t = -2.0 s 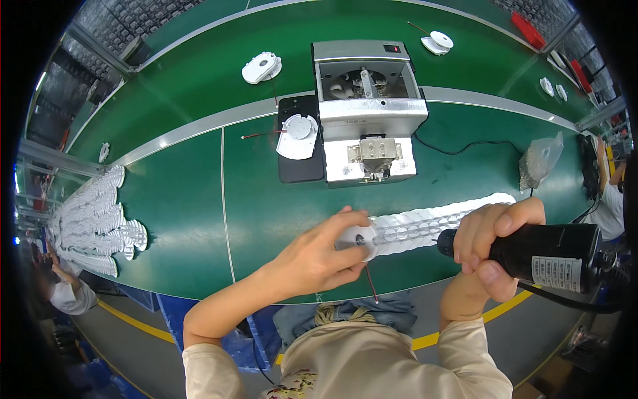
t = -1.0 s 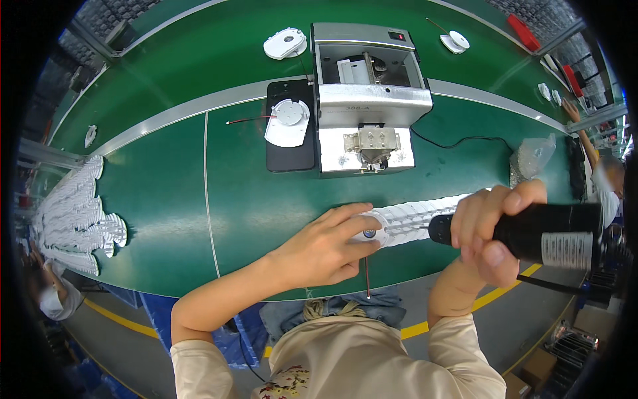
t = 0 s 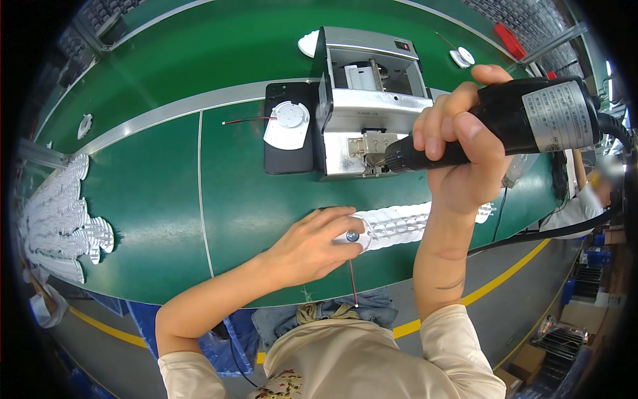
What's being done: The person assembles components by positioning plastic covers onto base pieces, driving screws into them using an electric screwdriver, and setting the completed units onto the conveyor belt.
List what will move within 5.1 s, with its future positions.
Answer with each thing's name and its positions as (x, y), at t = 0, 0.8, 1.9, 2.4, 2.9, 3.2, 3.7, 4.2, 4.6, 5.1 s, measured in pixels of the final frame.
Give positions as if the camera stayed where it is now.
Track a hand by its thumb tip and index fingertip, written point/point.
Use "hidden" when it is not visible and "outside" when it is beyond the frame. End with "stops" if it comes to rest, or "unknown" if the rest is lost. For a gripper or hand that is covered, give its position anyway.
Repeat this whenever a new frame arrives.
black electric screwdriver: (498, 125) (461, 222) (450, 239) (494, 196) (471, 110) (464, 238) (445, 288) (496, 251) (504, 236) (505, 237)
white round plastic component with red wire: (352, 235) (357, 239) (355, 239) (356, 236) (352, 237) (357, 237) (360, 240) (346, 238) (135, 118) (221, 48)
white round plastic component with red wire: (85, 126) (85, 126) (85, 126) (85, 126) (85, 126) (85, 126) (85, 126) (85, 126) (85, 126) (156, 66)
left hand: (346, 256)/(355, 250) (346, 262)/(360, 252) (348, 258)/(349, 253) (347, 259)/(355, 251) (348, 261)/(345, 254) (350, 261)/(345, 257) (352, 265)/(350, 260) (333, 262)/(340, 248) (174, 131)/(159, 113) (168, 84)/(168, 66)
right hand: (469, 121)/(470, 60) (428, 236)/(458, 183) (399, 252)/(428, 210) (482, 212)/(503, 130) (438, 119)/(446, 65) (438, 257)/(470, 199) (400, 296)/(435, 262) (488, 283)/(525, 222) (471, 252)/(498, 213) (461, 254)/(491, 217)

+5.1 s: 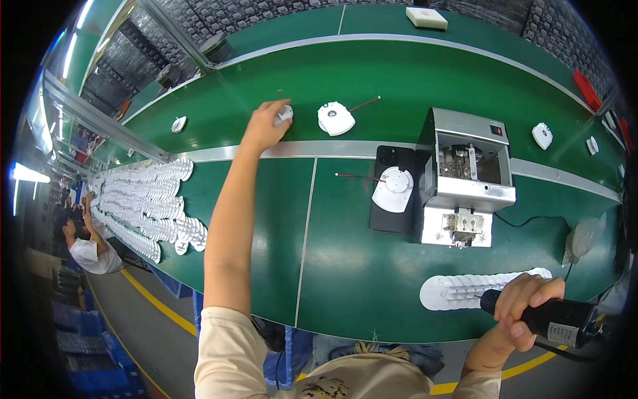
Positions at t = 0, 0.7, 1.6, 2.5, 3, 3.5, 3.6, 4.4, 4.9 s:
black electric screwdriver: (543, 316) (541, 325) (548, 321) (557, 228) (538, 229) (516, 307) (516, 311) (539, 214) (512, 324)
white round plastic component with red wire: (283, 115) (292, 241) (439, 293) (438, 294) (437, 295) (439, 297) (441, 296) stops
left hand: (284, 121)/(284, 104) (295, 250)/(292, 230) (418, 310)/(435, 305) (422, 309)/(437, 305) stops
right hand: (507, 325)/(537, 298) (511, 338)/(537, 304) (513, 333)/(539, 301) (532, 230)/(549, 174) (506, 233)/(522, 183) (481, 309)/(513, 282) (480, 310)/(511, 286) (513, 217)/(524, 173) (487, 329)/(515, 299)

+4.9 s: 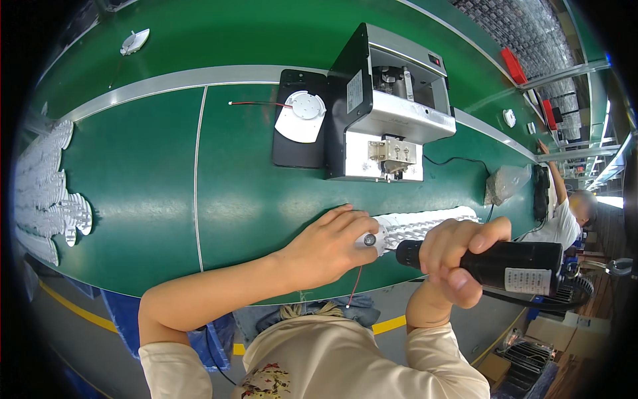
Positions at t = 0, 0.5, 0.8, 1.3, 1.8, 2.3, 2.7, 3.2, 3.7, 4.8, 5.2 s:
black electric screwdriver: (483, 263) (470, 286) (512, 271) (507, 245) (501, 242) (498, 250) (505, 256) (528, 260) (529, 258) (523, 155) (505, 165)
white round plastic component with red wire: (369, 238) (369, 240) (366, 239) (260, 26) stops
white round plastic component with red wire: (135, 41) (135, 41) (135, 41) (135, 41) (174, 27) (146, 85) (127, 179) (387, 244) (394, 240) (368, 242) (358, 240)
left hand: (354, 259)/(367, 253) (355, 269)/(370, 258) (350, 266)/(370, 251) (199, 72)/(186, 44) (188, 40)/(176, 26) (157, 166)/(178, 115) (139, 177)/(146, 149) (365, 261)/(369, 249) (376, 260)/(382, 248) (349, 257)/(357, 248) (348, 257)/(359, 249)
right hand: (454, 273)/(481, 237) (426, 302)/(454, 276) (494, 290)/(533, 250) (478, 251)/(505, 221) (479, 253)/(496, 221) (473, 258)/(497, 227) (479, 268)/(500, 230) (502, 269)/(531, 237) (496, 270)/(530, 237) (492, 146)/(508, 101) (482, 162)/(497, 110)

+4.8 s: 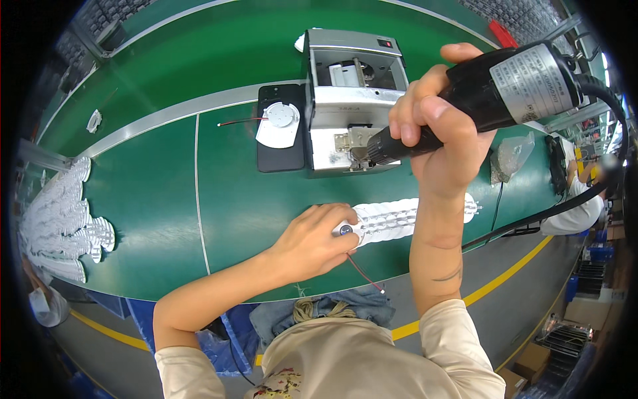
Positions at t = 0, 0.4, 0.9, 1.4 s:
black electric screwdriver: (477, 104) (457, 119) (437, 209) (424, 215)
white round plastic component with red wire: (345, 230) (333, 229) stops
right hand: (433, 103)/(442, 51) (427, 123)/(434, 66) (403, 224)/(429, 166) (369, 231)/(395, 186)

